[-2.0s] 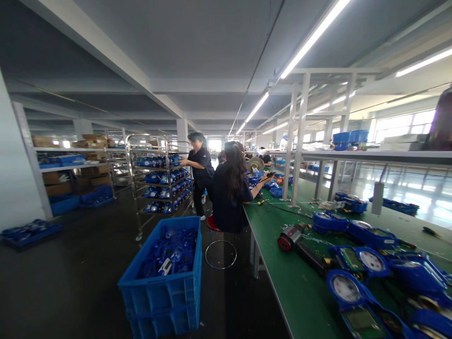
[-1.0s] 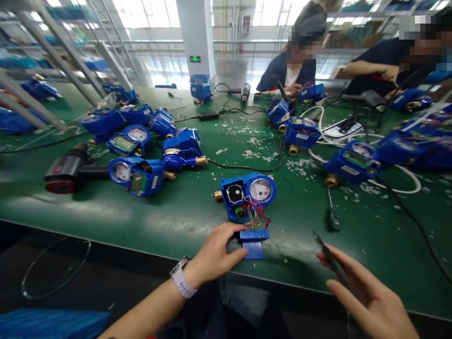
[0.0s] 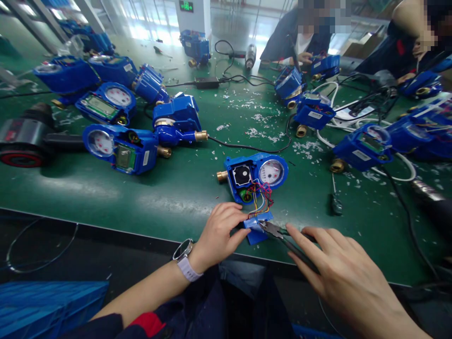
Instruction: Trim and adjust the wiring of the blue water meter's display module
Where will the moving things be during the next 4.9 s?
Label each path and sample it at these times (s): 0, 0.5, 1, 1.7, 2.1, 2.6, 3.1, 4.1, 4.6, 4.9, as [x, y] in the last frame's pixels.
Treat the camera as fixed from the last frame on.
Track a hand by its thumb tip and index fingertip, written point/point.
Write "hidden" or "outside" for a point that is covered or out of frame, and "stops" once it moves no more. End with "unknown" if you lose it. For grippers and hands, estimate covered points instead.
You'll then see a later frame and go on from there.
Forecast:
black-handled cutting pliers: [285, 240] [285, 239] [287, 240] [290, 242] [288, 240] [288, 241] [289, 239] [301, 234] [287, 239] [287, 239]

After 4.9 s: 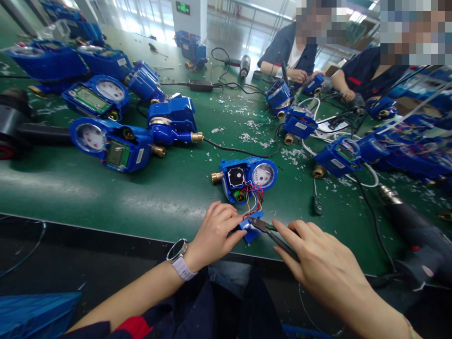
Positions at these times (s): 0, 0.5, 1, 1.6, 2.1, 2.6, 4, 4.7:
black-handled cutting pliers: [275, 236] [274, 236] [276, 235] [274, 235] [274, 234] [280, 239] [275, 237] [286, 244]
left hand: [245, 230]/[248, 219] [245, 230]/[246, 221] [245, 230]/[247, 220] [245, 231]/[247, 220] [245, 230]/[246, 220] [245, 230]/[246, 220] [242, 222]/[243, 218] [242, 221]/[243, 217]
right hand: [281, 245]/[274, 224] [283, 244]/[276, 228] [285, 247]/[277, 224] [283, 244]/[275, 223] [283, 242]/[275, 224] [292, 245]/[280, 229] [283, 236]/[273, 220] [287, 251]/[286, 231]

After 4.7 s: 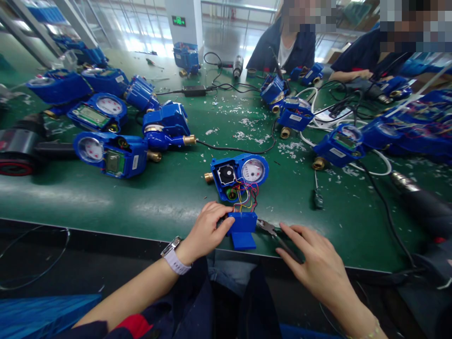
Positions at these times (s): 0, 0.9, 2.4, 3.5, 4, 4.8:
black-handled cutting pliers: [280, 239] [289, 231] [244, 226] [268, 225] [266, 231] [248, 232]
blue LCD display module with wires: [243, 229] [240, 228] [232, 229] [244, 220] [239, 228] [231, 228]
left hand: [234, 217]/[236, 214] [228, 226]/[236, 208] [224, 213]/[232, 209] [242, 247]/[235, 205] [238, 249]/[229, 208] [231, 248]/[226, 205]
right hand: [281, 246]/[281, 226] [288, 239]/[290, 218] [266, 233]/[243, 222] [276, 230]/[262, 216] [280, 233]/[258, 220] [266, 240]/[243, 226]

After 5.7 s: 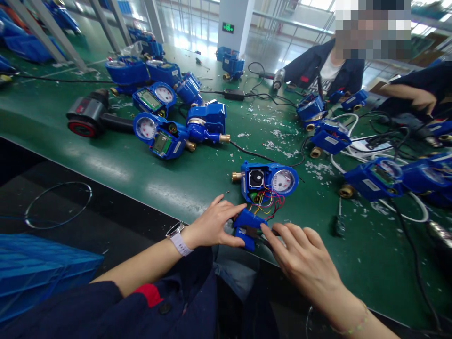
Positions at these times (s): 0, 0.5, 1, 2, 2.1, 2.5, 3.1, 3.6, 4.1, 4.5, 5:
black-handled cutting pliers: [261, 237] [304, 237] stops
blue LCD display module with wires: [249, 228] [254, 224] [249, 216] [252, 223] [251, 224] [250, 225] [252, 226] [255, 226] [255, 226] [253, 228] [251, 226]
left hand: [244, 247]/[247, 206] [243, 219]/[248, 207] [237, 212]/[254, 230] [246, 231]/[250, 232] [247, 233]/[250, 230] [248, 234]/[243, 232] [248, 233]/[247, 231] [253, 240]/[250, 230] [249, 232]/[248, 207] [247, 215]/[242, 211] [242, 203]/[237, 210]
right hand: [280, 241]/[263, 227] [303, 238]/[313, 226] [252, 226]/[268, 201] [254, 233]/[253, 229] [255, 233]/[254, 231] [256, 235]/[253, 235] [250, 234]/[260, 215] [252, 238]/[266, 216] stops

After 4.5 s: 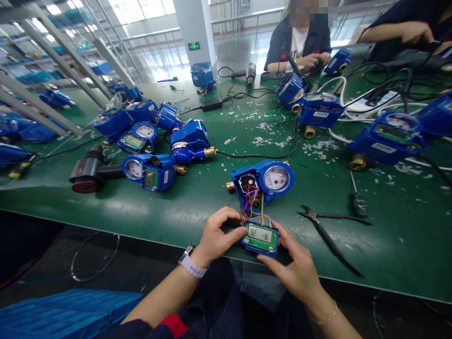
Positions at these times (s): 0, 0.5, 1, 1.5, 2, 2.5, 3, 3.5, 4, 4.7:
blue LCD display module with wires: [259, 239] [255, 238] [256, 238] [256, 237] [254, 236] [251, 235] [251, 235] [262, 239] stops
left hand: [247, 227]/[243, 223] [239, 215]/[239, 222] [249, 215]/[246, 220] [247, 212]/[250, 220] [245, 211]/[250, 215] [243, 210]/[242, 213] [243, 209]/[243, 211] [249, 216]/[249, 217] [250, 218]/[246, 219] [251, 215]/[250, 216]
right hand: [260, 253]/[271, 221] [261, 252]/[268, 222] [261, 254]/[271, 226] [265, 264]/[277, 247] [269, 266]/[271, 267] [268, 252]/[264, 252] [267, 251]/[266, 255] [266, 262]/[279, 222] [260, 252]/[267, 224] [260, 251]/[270, 226]

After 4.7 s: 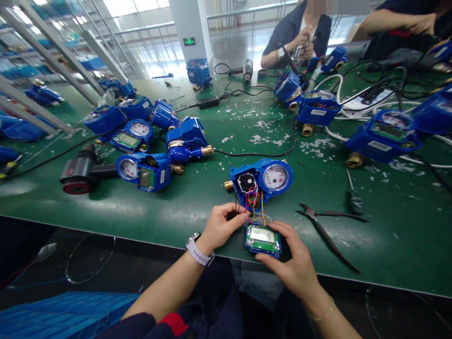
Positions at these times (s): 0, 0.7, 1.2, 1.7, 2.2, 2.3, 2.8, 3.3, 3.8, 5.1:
left hand: [250, 214]/[249, 216] [246, 207]/[244, 216] [250, 212]/[247, 216] [251, 215]/[249, 215] [252, 220]/[249, 217] [252, 220]/[247, 218] [250, 217]/[247, 216] [253, 215]/[250, 215] [255, 227]/[255, 215] [255, 224]/[252, 221]
right hand: [259, 251]/[269, 226] [259, 251]/[268, 229] [259, 251]/[268, 228] [262, 252]/[270, 228] [261, 252]/[269, 230] [259, 252]/[268, 231] [261, 251]/[269, 228] [262, 251]/[268, 228] [270, 251]/[276, 225] [266, 246]/[276, 217]

